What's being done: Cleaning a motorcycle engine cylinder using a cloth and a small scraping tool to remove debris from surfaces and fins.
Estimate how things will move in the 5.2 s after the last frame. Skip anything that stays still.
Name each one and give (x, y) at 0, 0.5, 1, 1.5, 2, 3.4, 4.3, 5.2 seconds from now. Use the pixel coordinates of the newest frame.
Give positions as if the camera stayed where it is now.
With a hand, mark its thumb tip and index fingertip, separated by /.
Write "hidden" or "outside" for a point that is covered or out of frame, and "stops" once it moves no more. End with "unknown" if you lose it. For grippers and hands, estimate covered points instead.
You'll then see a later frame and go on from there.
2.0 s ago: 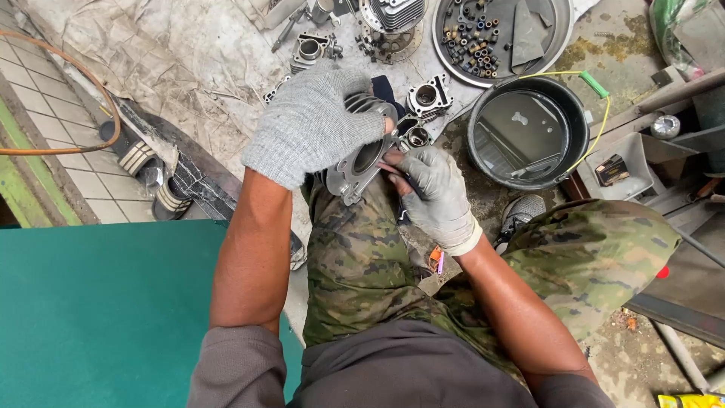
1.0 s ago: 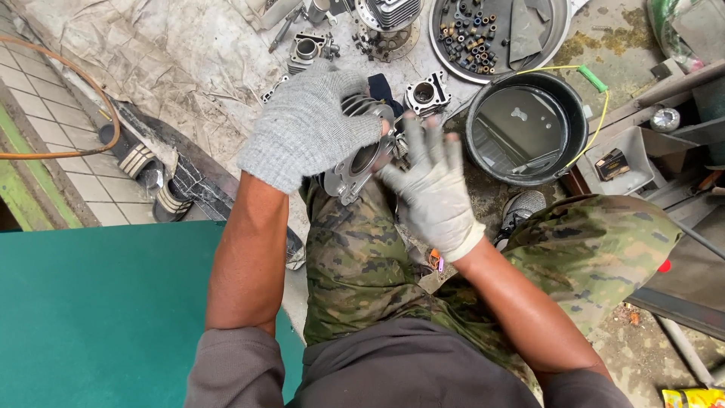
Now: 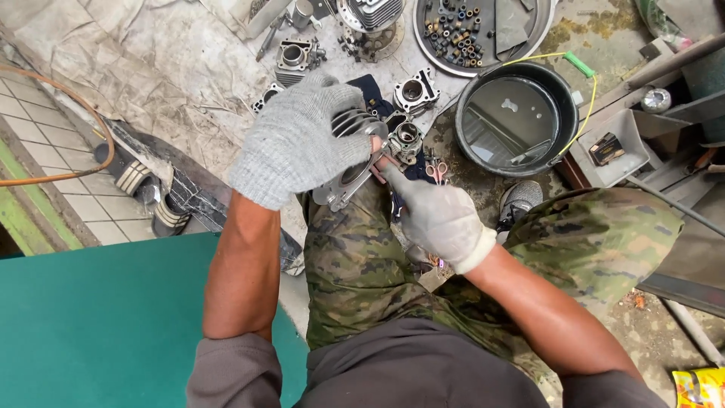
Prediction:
finned metal engine cylinder: (348, 153) (350, 155) (348, 150) (349, 150) (318, 128) (317, 139) (315, 139) (300, 130)
small reddish-brown abrasive scraper: (379, 170) hidden hidden hidden (343, 170) (357, 189) hidden (335, 177)
left hand: (378, 144)/(357, 91) (382, 145)/(355, 99) (376, 131)/(352, 94) (383, 147)/(360, 106) (342, 180)/(270, 130) (337, 161)/(264, 139) (340, 153)/(270, 139) (336, 143)/(271, 125)
right hand: (418, 233)/(383, 155) (395, 190)/(360, 150) (396, 189)/(367, 135) (378, 207)/(357, 172) (367, 188)/(342, 160) (357, 205)/(349, 170) (338, 208)/(338, 193) (350, 203)/(336, 175)

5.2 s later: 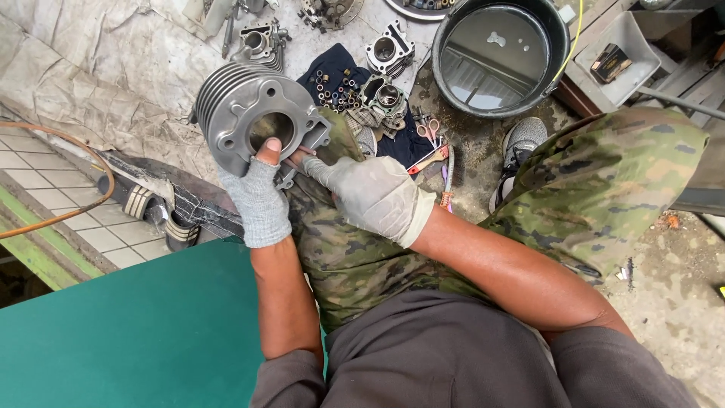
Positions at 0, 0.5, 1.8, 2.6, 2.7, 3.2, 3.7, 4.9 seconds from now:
finned metal engine cylinder: (256, 119) (269, 134) (266, 134) (268, 135) (269, 138) (275, 133) (275, 132) (276, 125)
small reddish-brown abrasive scraper: (298, 160) hidden (308, 180) (307, 192) (311, 196) (313, 194) (314, 192) hidden
left hand: (295, 124)/(226, 120) (294, 147)/(228, 145) (299, 149)/(232, 146) (299, 147)/(235, 141) (298, 152)/(239, 148) (302, 144)/(226, 145) (295, 145)/(219, 147) (304, 146)/(230, 137)
right hand: (320, 184)/(299, 158) (315, 209)/(298, 186) (341, 185)/(309, 171) (329, 207)/(315, 195) (343, 207)/(322, 197) (309, 194)/(293, 190) (318, 189)/(317, 183) (315, 194)/(299, 176)

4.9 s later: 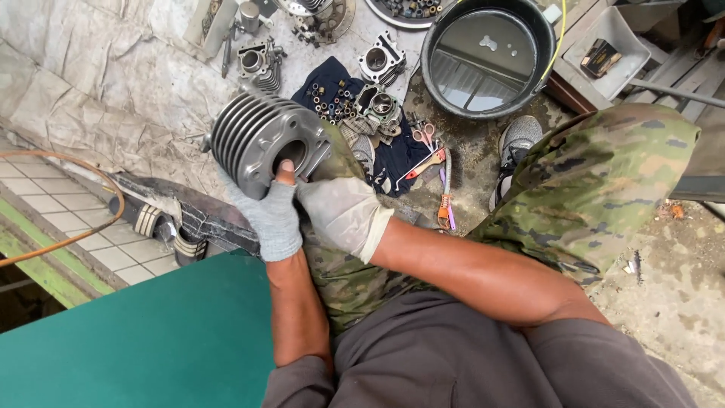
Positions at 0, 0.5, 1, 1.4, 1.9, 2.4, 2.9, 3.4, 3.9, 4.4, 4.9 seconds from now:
finned metal engine cylinder: (267, 141) (269, 143) (245, 141) (257, 136) (269, 147) (245, 135) (244, 138) (247, 141) (247, 138) (249, 143) (261, 144)
small reddish-brown abrasive scraper: hidden (315, 172) (279, 204) (299, 183) (301, 187) (298, 184) stops
left hand: (295, 158)/(224, 155) (293, 160)/(222, 161) (265, 167)/(184, 131) (284, 173)/(205, 120) (295, 178)/(208, 125) (265, 157)/(192, 118) (258, 170)/(190, 135) (269, 170)/(192, 127) (266, 172)/(193, 133) (267, 173)/(184, 135) (276, 185)/(202, 135)
right hand: (308, 204)/(292, 188) (346, 193)/(317, 166) (301, 208)/(279, 194) (319, 211)/(297, 177) (310, 210)/(308, 189) (307, 200)/(295, 171) (324, 204)/(296, 176) (307, 212)/(294, 183) (299, 207)/(291, 174) (310, 202)/(296, 175) (308, 217)/(302, 183)

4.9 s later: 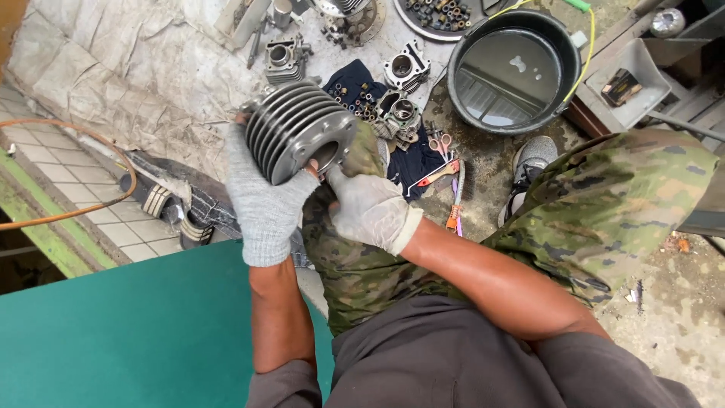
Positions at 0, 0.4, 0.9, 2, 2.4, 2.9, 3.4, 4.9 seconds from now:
finned metal engine cylinder: (299, 130) (298, 128) (290, 129) (291, 129) (292, 133) (290, 136) (296, 136) (324, 168)
small reddish-brown abrasive scraper: (323, 178) (327, 179) (348, 184) (325, 173) (325, 175) (327, 180) (339, 179) (361, 94)
left hand: (308, 173)/(245, 115) (311, 171)/(250, 114) (305, 158)/(232, 111) (307, 163)/(234, 114) (307, 164)/(242, 118) (309, 163)/(237, 118) (307, 164)/(237, 116) (354, 202)/(269, 179)
right hand: (333, 208)/(329, 174) (333, 201)/(331, 174) (361, 198)/(346, 176) (328, 203)/(318, 165) (329, 205)/(322, 175) (338, 216)/(329, 177) (349, 220)/(337, 176) (362, 110)/(340, 86)

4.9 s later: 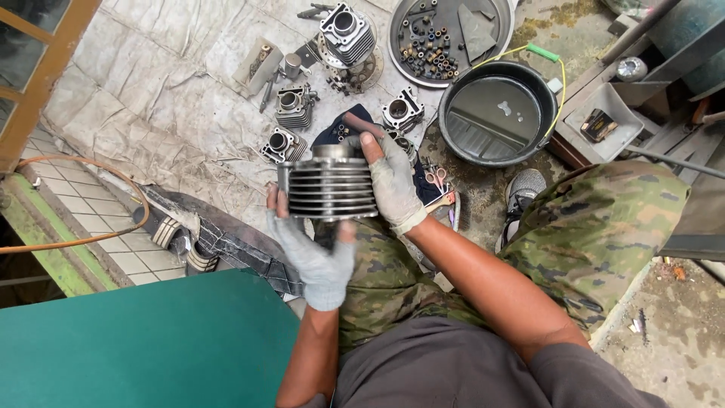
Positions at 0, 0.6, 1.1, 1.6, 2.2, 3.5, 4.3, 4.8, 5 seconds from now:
finned metal engine cylinder: (328, 185) (293, 178) (285, 166) (290, 154) (297, 150) stops
small reddish-brown abrasive scraper: (360, 124) (338, 185) (380, 171) (358, 164) (351, 153) (345, 161) (345, 177) (351, 160) (338, 196)
left hand: (354, 216)/(280, 194) (250, 176)/(262, 152) (255, 148)/(248, 134) (244, 119)/(257, 115) (261, 109)/(268, 103) (313, 148)/(282, 112) (318, 148)/(290, 116) (309, 148)/(285, 120) (316, 149)/(285, 116)
right hand: (360, 136)/(342, 118) (337, 204)/(332, 190) (377, 183)/(368, 160) (362, 177)/(353, 152) (356, 162)/(347, 150) (354, 176)/(336, 154) (357, 186)/(350, 183) (365, 167)/(355, 162) (352, 199)/(341, 192)

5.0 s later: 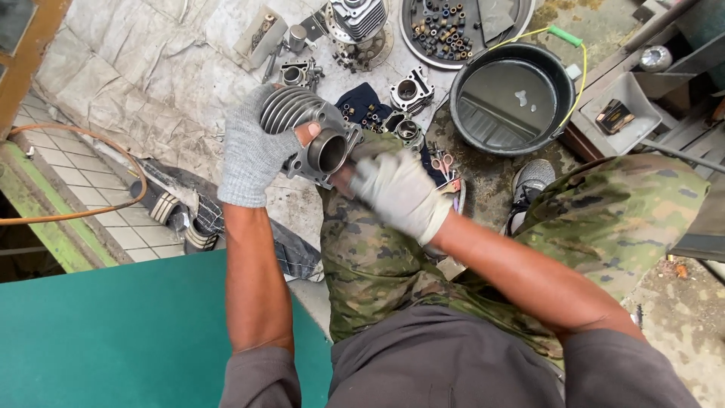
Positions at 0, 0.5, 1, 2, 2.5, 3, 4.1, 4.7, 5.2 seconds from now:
finned metal engine cylinder: (308, 134) (312, 133) (310, 133) (315, 137) (314, 133) (319, 130) (330, 129) (330, 129) (337, 127)
small reddish-brown abrasive scraper: (343, 181) (342, 185) (347, 172) (349, 179) (367, 150) (369, 138) (370, 153) (379, 136) (375, 135)
left hand: (323, 131)/(291, 93) (320, 131)/(290, 96) (323, 127)/(290, 95) (321, 127)/(286, 96) (326, 129)/(293, 93) (331, 125)/(297, 90) (348, 119)/(307, 85) (352, 119)/(312, 87) (365, 118)/(320, 85)
right hand: (358, 185)/(347, 177) (357, 193)/(346, 181) (358, 186)/(343, 170) (371, 198)/(345, 170) (374, 162)/(360, 144) (368, 155)/(362, 134) (377, 162)/(368, 153) (380, 148)/(378, 136) (378, 157)/(375, 153)

